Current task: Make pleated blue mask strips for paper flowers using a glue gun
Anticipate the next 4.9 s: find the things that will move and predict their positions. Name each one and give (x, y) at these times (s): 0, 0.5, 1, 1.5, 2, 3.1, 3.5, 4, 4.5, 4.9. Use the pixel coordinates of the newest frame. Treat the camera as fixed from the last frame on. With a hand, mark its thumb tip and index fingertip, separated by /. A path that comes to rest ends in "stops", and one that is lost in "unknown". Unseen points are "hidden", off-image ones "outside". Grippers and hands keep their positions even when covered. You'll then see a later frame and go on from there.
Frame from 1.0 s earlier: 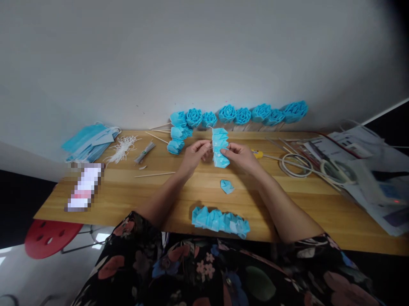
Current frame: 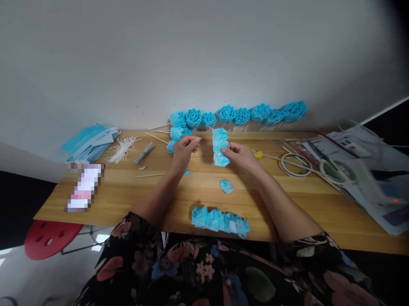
short pleated blue mask strip: (220, 148) (221, 146) (221, 146) (222, 146) (215, 148) (221, 155) (220, 157) (213, 160) (215, 162) (217, 163)
left hand: (200, 137)/(197, 142) (142, 150)/(143, 153) (154, 158)/(155, 146) (217, 146)/(214, 154) (215, 151)/(210, 157) (216, 156)/(212, 160) (214, 149)/(212, 152) (212, 149)/(208, 154) (213, 150)/(208, 156) (216, 152)/(210, 159)
right hand: (219, 150)/(225, 155) (220, 149)/(226, 154) (220, 149)/(225, 154) (220, 148)/(225, 154) (219, 150)/(219, 155) (222, 145)/(225, 150) (219, 147)/(224, 153) (217, 150)/(219, 155) (224, 142)/(221, 152) (220, 144)/(225, 155)

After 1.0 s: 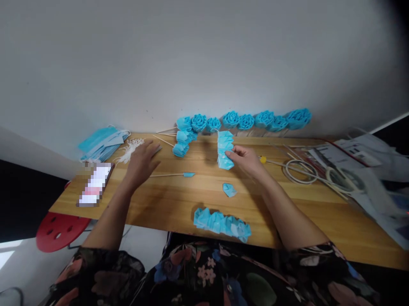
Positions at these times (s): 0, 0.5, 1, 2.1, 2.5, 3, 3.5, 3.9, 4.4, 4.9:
short pleated blue mask strip: (225, 150) (225, 150) (219, 151) (225, 158) (224, 161) (217, 163) (219, 165) (221, 166) (220, 165) (219, 169)
left hand: (160, 159)/(162, 147) (221, 149)/(218, 157) (219, 155)/(214, 160) (220, 160)/(216, 163) (218, 153)/(216, 156) (216, 152)/(212, 158) (217, 153)/(212, 160) (220, 156)/(214, 162) (215, 149)/(214, 158) (215, 151)/(212, 155)

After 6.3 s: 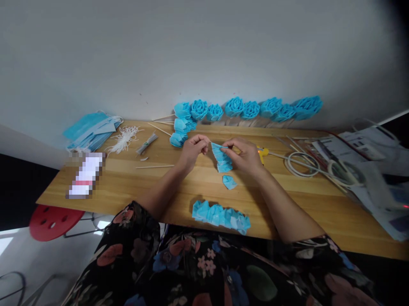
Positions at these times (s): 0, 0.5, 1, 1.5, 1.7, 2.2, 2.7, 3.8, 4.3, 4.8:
left hand: (208, 142)/(207, 144) (204, 131)/(201, 136) (204, 129)/(202, 135) (206, 132)/(203, 138) (206, 131)/(205, 136) (210, 136)/(211, 137) (225, 151)/(219, 152) (224, 155)/(218, 153) (220, 151)/(217, 149) (220, 149)/(213, 152)
right hand: (222, 148)/(221, 150) (227, 144)/(227, 145) (227, 144)/(227, 145) (228, 143)/(230, 143) (228, 143)/(230, 143) (229, 142)/(231, 142) (225, 143)/(227, 145) (223, 144)/(225, 144) (219, 154)/(217, 134) (224, 154)/(219, 135)

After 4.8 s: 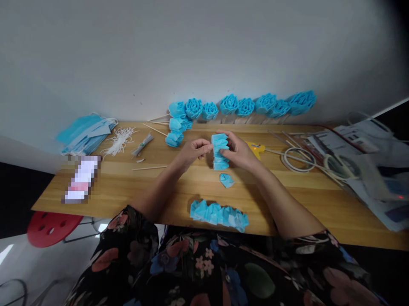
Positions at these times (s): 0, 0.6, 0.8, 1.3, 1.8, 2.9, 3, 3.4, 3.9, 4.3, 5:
short pleated blue mask strip: (220, 152) (217, 155) (214, 153) (221, 149) (216, 153) (217, 155) (217, 156) (217, 157) (218, 162) (217, 159) (215, 156)
left hand: (216, 147)/(209, 151) (216, 148)/(207, 151) (214, 147)/(206, 150) (215, 146)/(211, 149) (212, 141)/(206, 148) (215, 143)/(208, 151) (215, 143)/(209, 151) (215, 143)/(209, 151) (217, 145)/(212, 150) (216, 144)/(211, 150) (211, 138)/(207, 147)
right hand: (220, 153)/(214, 133) (215, 154)/(211, 137) (217, 149)/(213, 137) (222, 142)/(220, 139) (219, 141)/(216, 140) (217, 143)/(220, 148) (216, 145)/(221, 150) (223, 138)/(221, 146) (218, 142)/(221, 150) (221, 138)/(222, 149) (216, 145)/(218, 151)

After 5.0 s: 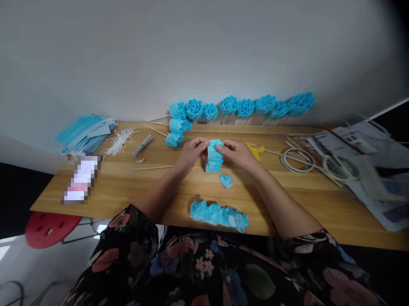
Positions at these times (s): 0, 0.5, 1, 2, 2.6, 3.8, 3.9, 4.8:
short pleated blue mask strip: (215, 156) (218, 156) (218, 150) (218, 144) (214, 142) stops
left hand: (211, 138)/(207, 148) (217, 146)/(210, 152) (212, 139)/(209, 148) (217, 144)/(210, 152) (213, 142)/(206, 150) (213, 141)/(208, 149) (211, 139)/(209, 149) (212, 143)/(208, 149)
right hand: (216, 146)/(218, 152) (216, 146)/(219, 151) (216, 148)/(218, 150) (218, 144)/(223, 151) (221, 141)/(218, 150) (218, 145)/(222, 152) (219, 144)/(223, 151) (222, 139)/(220, 148)

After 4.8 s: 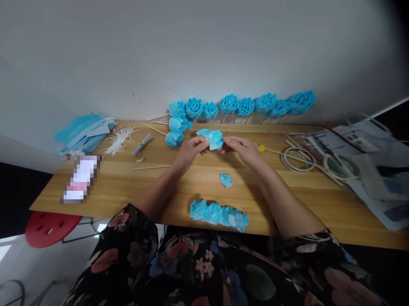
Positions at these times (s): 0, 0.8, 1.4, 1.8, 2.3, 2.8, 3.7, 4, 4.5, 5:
short pleated blue mask strip: (212, 139) (213, 133) (218, 136) (210, 143) (222, 147) (222, 147) (224, 136) (212, 142) stops
small folded blue mask petal: (226, 180) (226, 180) (226, 180) (226, 180) (226, 180) (230, 180) (258, 160) (247, 158) (231, 156) (224, 157)
left hand: (212, 142)/(208, 148) (214, 147)/(211, 139) (211, 139)/(211, 141) (208, 137)/(204, 143) (206, 146)/(204, 146) (205, 146)/(208, 144) (216, 137)/(220, 140) (196, 149)/(201, 150) (228, 165)/(222, 166) (219, 164)/(213, 165)
right hand: (222, 138)/(220, 147) (220, 141)/(219, 148) (220, 141)/(219, 140) (224, 137)/(218, 137) (231, 172)/(226, 173) (230, 175)/(228, 177) (256, 156)/(247, 146) (246, 153)/(238, 142) (232, 151)/(225, 140) (230, 152)/(226, 147)

